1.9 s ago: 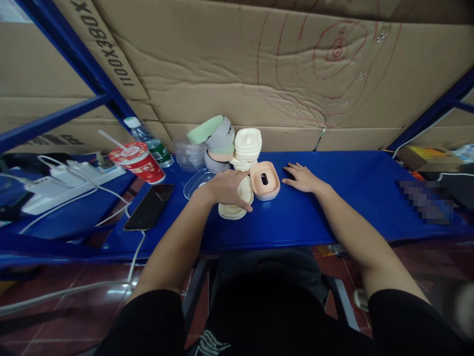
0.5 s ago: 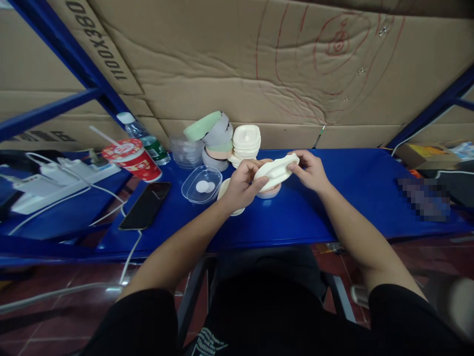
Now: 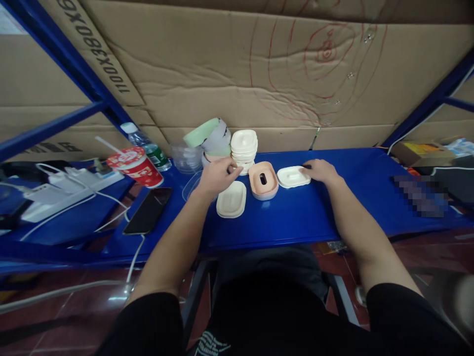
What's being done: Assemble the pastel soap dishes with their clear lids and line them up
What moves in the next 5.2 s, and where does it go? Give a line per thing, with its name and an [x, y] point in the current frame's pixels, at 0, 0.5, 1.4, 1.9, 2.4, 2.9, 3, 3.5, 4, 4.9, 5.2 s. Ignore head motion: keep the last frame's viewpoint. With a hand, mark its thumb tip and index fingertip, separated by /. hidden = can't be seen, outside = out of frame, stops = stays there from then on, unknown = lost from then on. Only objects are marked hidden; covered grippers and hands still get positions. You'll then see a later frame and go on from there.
cream soap dish base: [293, 177] [286, 179] [286, 198] [286, 198] [286, 198] [287, 195] hidden hidden hidden hidden hidden
pink slotted soap tray: [263, 180] [261, 178] [283, 174] [297, 182] [293, 186] [289, 182] [284, 183] [278, 188] stops
clear soap dish lid: [192, 186] [192, 186] [192, 186] [192, 186] [192, 186] [192, 186] [192, 186] [192, 186] [208, 196] [191, 191] [207, 194]
gray slotted soap tray: hidden hidden [255, 174] [260, 181] [263, 176] [267, 163] stops
left hand: [240, 169]/[235, 170] [262, 194]/[257, 196] [272, 191]/[268, 192] [263, 198]/[262, 193] [259, 189]/[263, 182] [269, 200]/[273, 183] [269, 200]/[273, 182] [257, 189]/[256, 183] [224, 188]/[217, 189] [217, 186]/[220, 180] [218, 185]/[218, 177]
right hand: [300, 169]/[302, 167] [289, 173]/[291, 166] [291, 163]/[285, 157] [299, 169]/[303, 175] [298, 176]/[298, 173] [294, 176]/[289, 167] [290, 176]/[284, 168] [282, 183]/[283, 182] [282, 183]/[280, 180] stops

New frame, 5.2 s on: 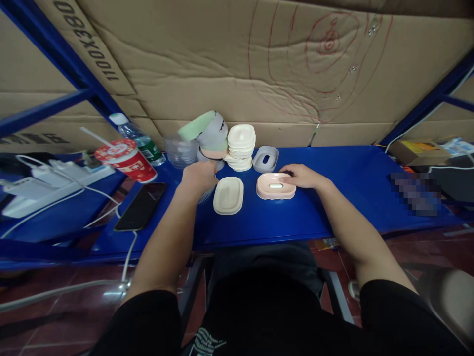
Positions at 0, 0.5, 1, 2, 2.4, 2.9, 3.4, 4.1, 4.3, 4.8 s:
pink slotted soap tray: [276, 185] [276, 185] [276, 185] [272, 186] [270, 184] [269, 184] [295, 179] [340, 158] [343, 156] [343, 153]
clear soap dish lid: [202, 191] [209, 176] [267, 165] [274, 180] [273, 179] [271, 179] [297, 175] [341, 154] [344, 152] [343, 149]
left hand: [214, 181]/[215, 173] [227, 167]/[227, 163] [265, 181]/[251, 148] [263, 195]/[264, 177] [260, 192]/[263, 173] [259, 191]/[262, 175] [263, 196]/[267, 180] [263, 196]/[265, 183] [263, 197]/[264, 183] [257, 184]/[254, 177]
right hand: [279, 180]/[278, 176] [278, 169]/[279, 162] [264, 194]/[272, 141] [282, 196]/[266, 172] [275, 198]/[266, 166] [277, 198]/[266, 167] [305, 189]/[292, 164] [332, 162]/[341, 150] [339, 161]/[345, 150] [340, 149]/[343, 145]

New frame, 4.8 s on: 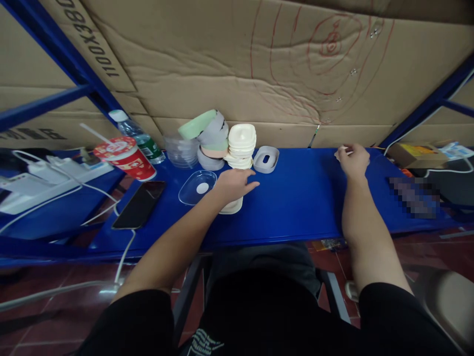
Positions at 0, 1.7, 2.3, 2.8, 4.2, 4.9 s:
pink slotted soap tray: [344, 154] [357, 158] stops
clear soap dish lid: [344, 150] [359, 154] stops
cream soap dish base: [232, 203] [258, 185] [262, 185] [264, 184] [264, 191] [264, 191]
gray slotted soap tray: [266, 159] [266, 159] [266, 159] [284, 156] [266, 181] [264, 179]
left hand: [257, 183]/[254, 176] [258, 194]/[272, 195] [263, 198]/[270, 194] [264, 195]/[268, 190] [255, 192]/[259, 185] [242, 170]/[237, 165]

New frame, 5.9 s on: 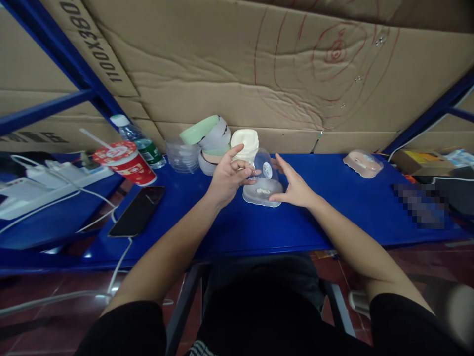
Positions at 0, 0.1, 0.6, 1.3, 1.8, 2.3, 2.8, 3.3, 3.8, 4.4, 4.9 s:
gray slotted soap tray: [263, 192] [263, 192] [263, 192] [267, 191] [268, 188] [269, 189] [268, 188] [300, 170] [335, 163] stops
clear soap dish lid: [261, 169] [265, 168] [262, 185] [266, 186] [267, 184] [269, 184] [268, 183] [300, 167] [335, 159] stops
left hand: [253, 169]/[242, 146] [255, 172]/[244, 146] [249, 194]/[248, 171] [255, 198]/[252, 179] [255, 197]/[253, 177] [255, 196]/[255, 171] [255, 195]/[256, 172] [256, 199]/[255, 178] [256, 199]/[255, 180] [252, 177]/[249, 159] [244, 164]/[239, 149]
right hand: [266, 203]/[275, 151] [266, 203]/[276, 152] [272, 204]/[261, 173] [273, 207]/[262, 175] [276, 202]/[265, 173] [280, 202]/[268, 175] [279, 201]/[267, 174] [305, 184]/[301, 159] [291, 174]/[288, 159] [291, 173]/[298, 157] [296, 167]/[311, 154]

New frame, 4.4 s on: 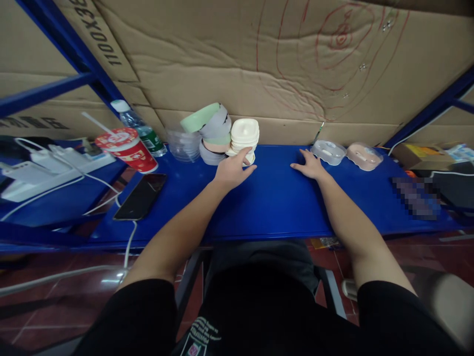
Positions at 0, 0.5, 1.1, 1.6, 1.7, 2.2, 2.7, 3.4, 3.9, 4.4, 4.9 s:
cream soap dish base: [245, 131] [246, 133] [273, 176] [269, 180] [268, 183] [268, 183] [268, 183] [268, 183] hidden hidden hidden
green slotted soap tray: [200, 117] [200, 117] [200, 117] [200, 117] [203, 115] [202, 116] [222, 107] [271, 179] stops
left hand: [252, 166]/[250, 148] [245, 153]/[240, 138] [254, 177]/[258, 168] [220, 143]/[218, 131] [204, 136]/[196, 116] [200, 137]/[193, 122] [228, 143]/[217, 127] [257, 188]/[261, 184] [217, 139]/[215, 137] [189, 136]/[183, 135] unknown
right hand: [291, 164]/[299, 149] [297, 158]/[312, 145] [290, 154]/[284, 156] [278, 176]/[277, 168] [278, 176]/[277, 168] [279, 176]/[277, 167] [278, 174]/[278, 166] [281, 173]/[277, 172] [279, 172]/[278, 170] [278, 172]/[278, 170] [279, 169]/[278, 161]

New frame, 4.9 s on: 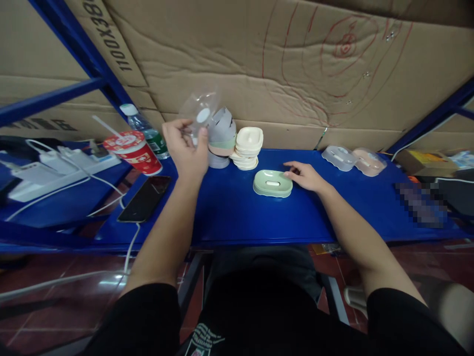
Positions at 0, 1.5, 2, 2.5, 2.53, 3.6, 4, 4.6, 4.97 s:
green slotted soap tray: [273, 183] [274, 184] [273, 181] [274, 176] [275, 175] [319, 158] stops
clear soap dish lid: hidden [274, 178] [273, 175] [275, 171] [276, 170] [319, 154] stops
right hand: [283, 173]/[282, 166] [280, 196]/[279, 168] [283, 197]/[275, 164] [282, 188]/[278, 161] [283, 187]/[281, 160] [284, 178]/[286, 160] [283, 179]/[283, 165] [270, 180]/[272, 156] [253, 183]/[259, 151]

